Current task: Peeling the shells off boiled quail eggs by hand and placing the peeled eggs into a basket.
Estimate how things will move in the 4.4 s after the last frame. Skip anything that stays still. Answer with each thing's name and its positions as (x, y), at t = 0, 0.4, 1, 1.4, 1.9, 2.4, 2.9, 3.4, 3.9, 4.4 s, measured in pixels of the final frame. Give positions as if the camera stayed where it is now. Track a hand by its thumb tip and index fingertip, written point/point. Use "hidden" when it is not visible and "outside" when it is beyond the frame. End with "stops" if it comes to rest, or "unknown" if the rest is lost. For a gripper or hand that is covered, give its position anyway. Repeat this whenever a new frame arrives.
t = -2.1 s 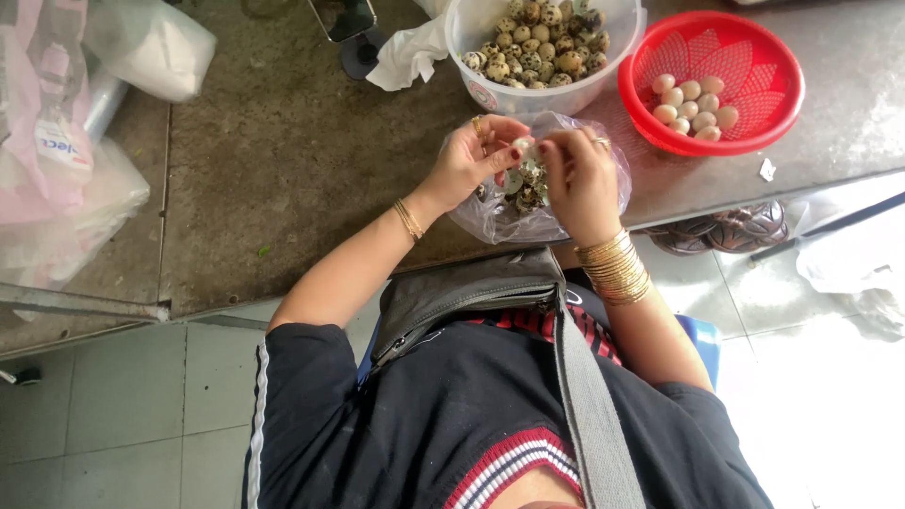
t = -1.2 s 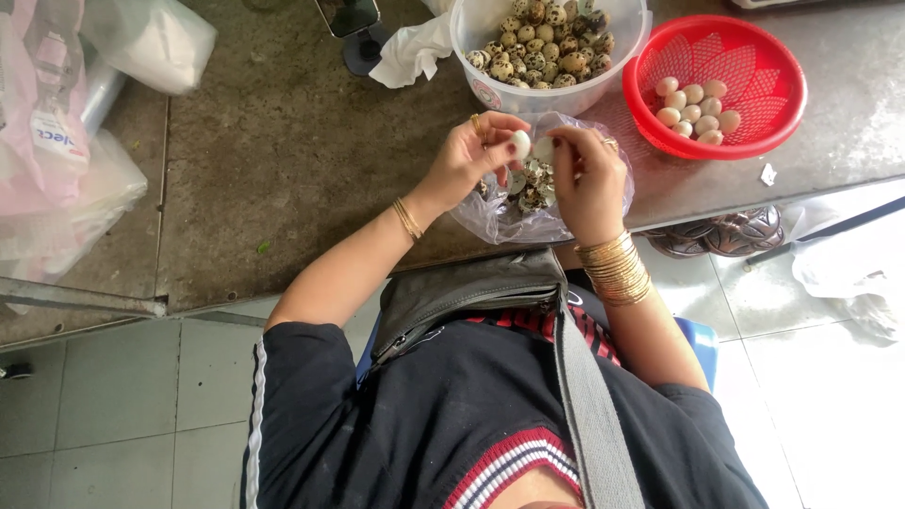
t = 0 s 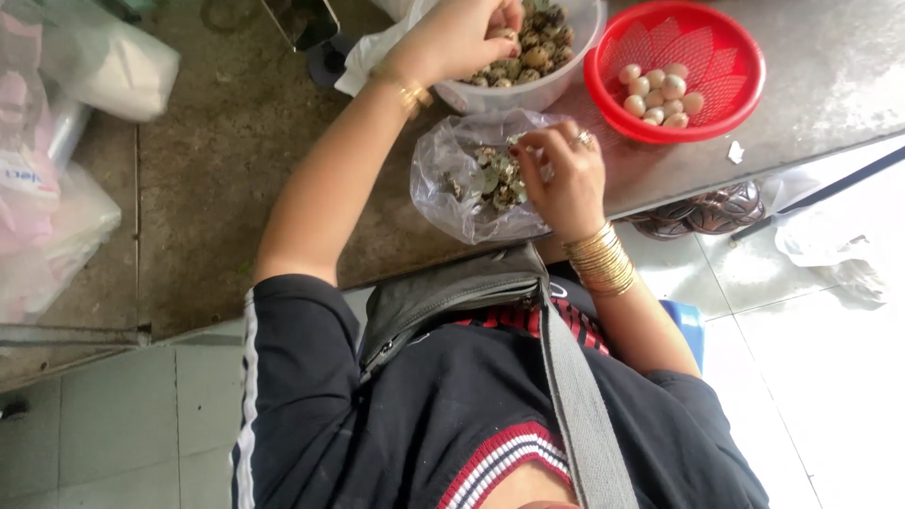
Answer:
quail egg: (505, 38) (386, 151) (501, 150) (496, 146) (497, 152) (504, 147) (499, 154) (501, 165) (493, 144) (499, 147)
left hand: (518, 47)/(510, 35) (395, 159)/(393, 146) (501, 164)/(501, 141) (491, 149)/(497, 128) (502, 167)/(504, 140) (498, 159)/(501, 135) (495, 159)/(501, 143) (498, 169)/(506, 149) (496, 161)/(490, 130) (500, 160)/(499, 130)
right hand: (520, 145)/(526, 146) (516, 145)/(520, 145) (510, 151)/(505, 146) (513, 147)/(507, 143) (510, 152)/(511, 151) (527, 132)/(522, 130) (509, 151)/(505, 146) (506, 155)/(509, 153) (499, 149)/(499, 143) (516, 141)/(513, 141)

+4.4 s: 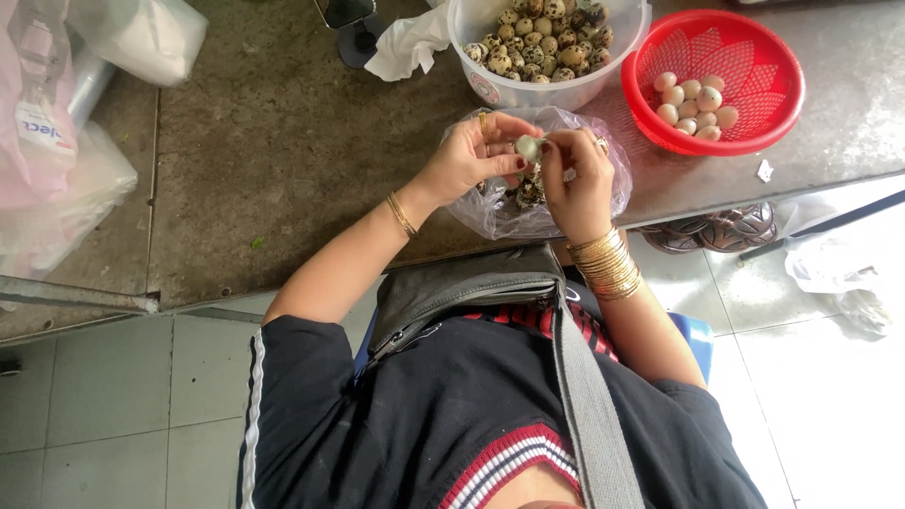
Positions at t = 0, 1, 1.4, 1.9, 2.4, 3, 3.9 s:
quail egg: (527, 147) (526, 147) (520, 147) (518, 149) (510, 114) (694, 107) (694, 107)
left hand: (535, 161)/(535, 130) (529, 160)/(527, 131) (528, 154)/(527, 120) (524, 158)/(517, 136) (515, 116)/(519, 105) (537, 74)/(532, 76) (523, 160)/(536, 129)
right hand: (551, 143)/(547, 142) (548, 140)/(536, 135) (558, 137)/(545, 136) (534, 151)/(521, 135) (562, 135)/(553, 135) (548, 154)/(547, 143) (532, 158)/(527, 142)

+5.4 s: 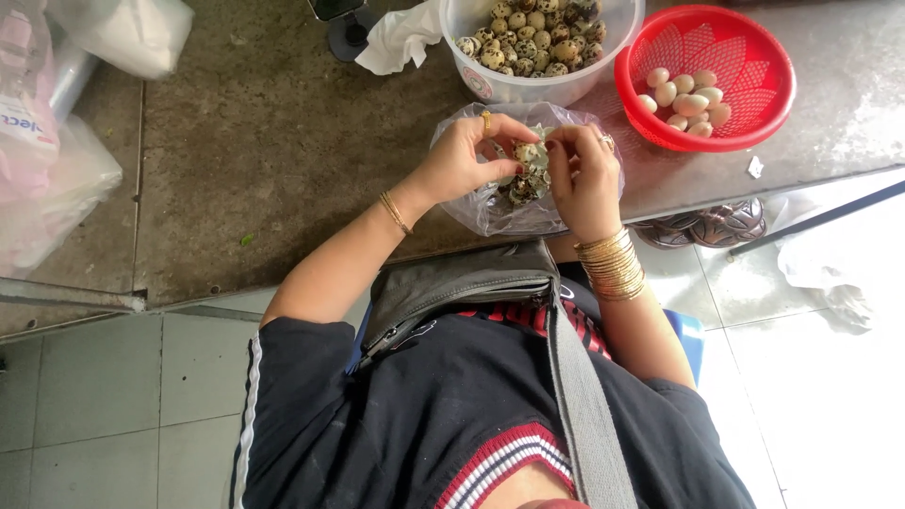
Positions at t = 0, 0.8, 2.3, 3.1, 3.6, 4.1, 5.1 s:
quail egg: (526, 151) (518, 145) (522, 137) (520, 138) (514, 129) (520, 137) (543, 92)
left hand: (527, 170)/(536, 136) (522, 156)/(518, 135) (530, 153)/(529, 120) (529, 157)/(532, 103) (517, 129)/(523, 108) (522, 137)/(524, 107) (541, 95)/(548, 73)
right hand: (554, 141)/(551, 139) (529, 141)/(525, 130) (543, 135)/(534, 122) (553, 132)/(538, 128) (531, 136)/(533, 114) (543, 135)/(533, 124) (553, 147)/(553, 136)

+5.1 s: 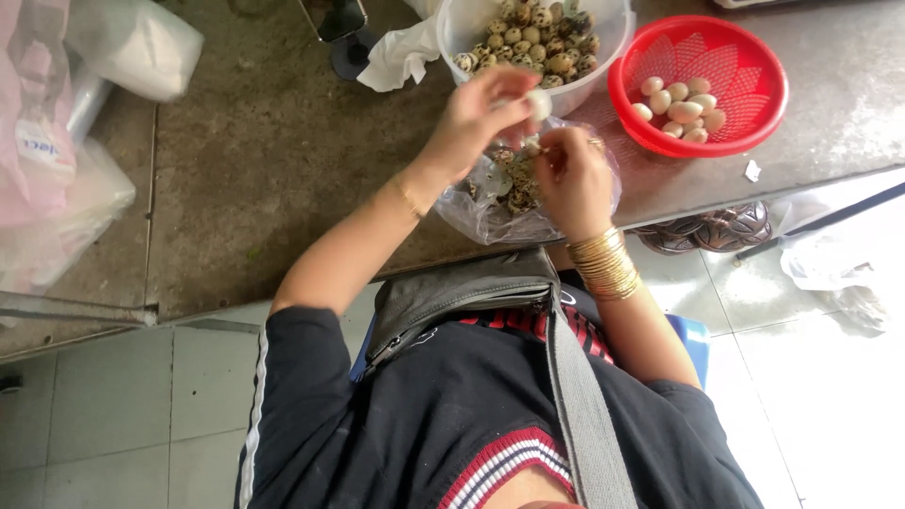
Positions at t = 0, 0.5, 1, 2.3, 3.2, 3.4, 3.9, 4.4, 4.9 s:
quail egg: (536, 105) (685, 116) stops
quail egg: hidden hidden (569, 74) (525, 157) (524, 156) (520, 152) (526, 163) (524, 150) (523, 144)
left hand: (533, 108)/(539, 87) (554, 76)/(563, 87) (562, 85)/(574, 70) (523, 168)/(527, 143) (535, 170)/(532, 140) (531, 164)/(526, 135) (536, 175)/(534, 147) (534, 166)/(524, 139) (532, 162)/(529, 127)
right hand: (547, 157)/(547, 147) (532, 156)/(550, 163) (569, 140)/(565, 128) (545, 147)/(536, 141) (550, 142)/(548, 152) (535, 151)/(532, 148) (563, 145)/(563, 143) (543, 147)/(531, 136) (553, 136)/(545, 145)

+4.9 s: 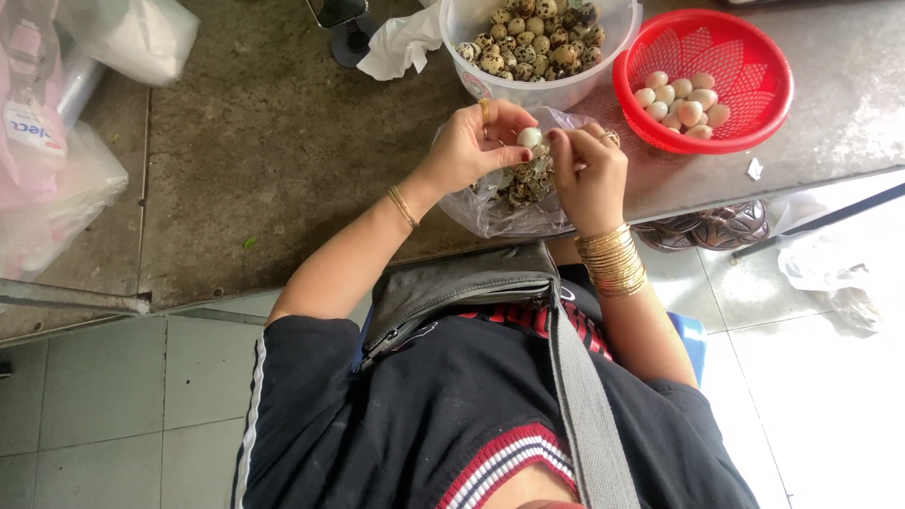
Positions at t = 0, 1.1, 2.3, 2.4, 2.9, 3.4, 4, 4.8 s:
quail egg: (529, 139) (532, 143) (527, 140) (524, 136) (657, 62) (677, 73) stops
quail egg: hidden hidden hidden hidden hidden hidden (514, 26) (524, 152)
left hand: (537, 157)/(535, 121) (536, 162)/(538, 114) (525, 135)/(526, 124) (521, 132)/(526, 121) (667, 62)/(664, 22) (538, 75)/(543, 72) (509, 36)/(519, 23) (529, 166)/(537, 135)
right hand: (560, 131)/(550, 140) (555, 137)/(548, 131) (558, 135)/(549, 126) (568, 132)/(558, 123) (550, 150)/(555, 143) (555, 152)/(552, 145) (562, 147)/(562, 138) (541, 151)/(535, 142)

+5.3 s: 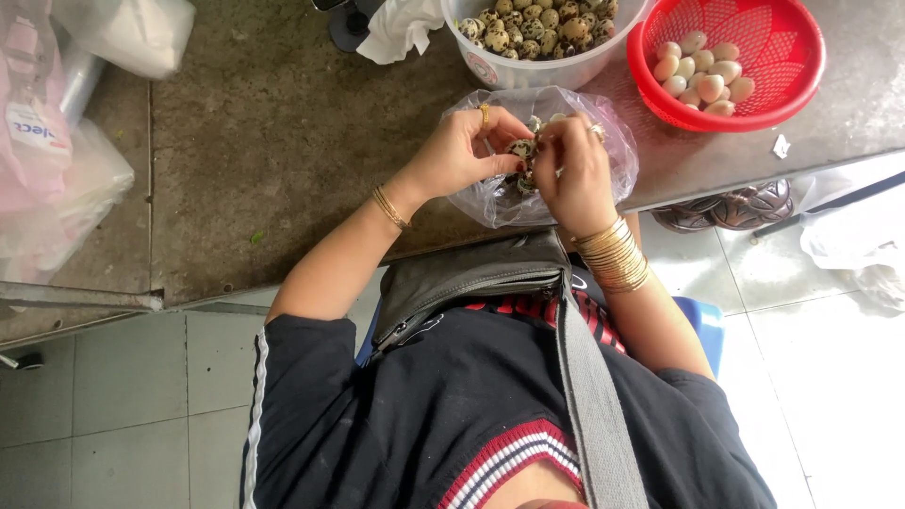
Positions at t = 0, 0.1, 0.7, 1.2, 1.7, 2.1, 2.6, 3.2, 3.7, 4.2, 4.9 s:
quail egg: (522, 150) (522, 150) (526, 137) (521, 125) (516, 130) (519, 138) (523, 136) (516, 128) (525, 129) (521, 138) (520, 125)
left hand: (530, 166)/(531, 135) (531, 165)/(531, 131) (526, 151)/(527, 120) (525, 140)/(530, 104) (524, 148)/(532, 106) (528, 154)/(539, 114) (529, 153)/(544, 112) (524, 146)/(516, 112) (529, 146)/(527, 108) (524, 143)/(531, 99) (515, 130)/(527, 89)
right hand: (543, 140)/(543, 138) (559, 134)/(558, 131) (554, 129)/(541, 121) (537, 128)/(538, 118) (532, 132)/(531, 122) (540, 131)/(537, 126) (550, 130)/(543, 128) (531, 131)/(525, 114) (561, 118)/(548, 116) (584, 102)/(569, 103) (548, 121)/(542, 121)

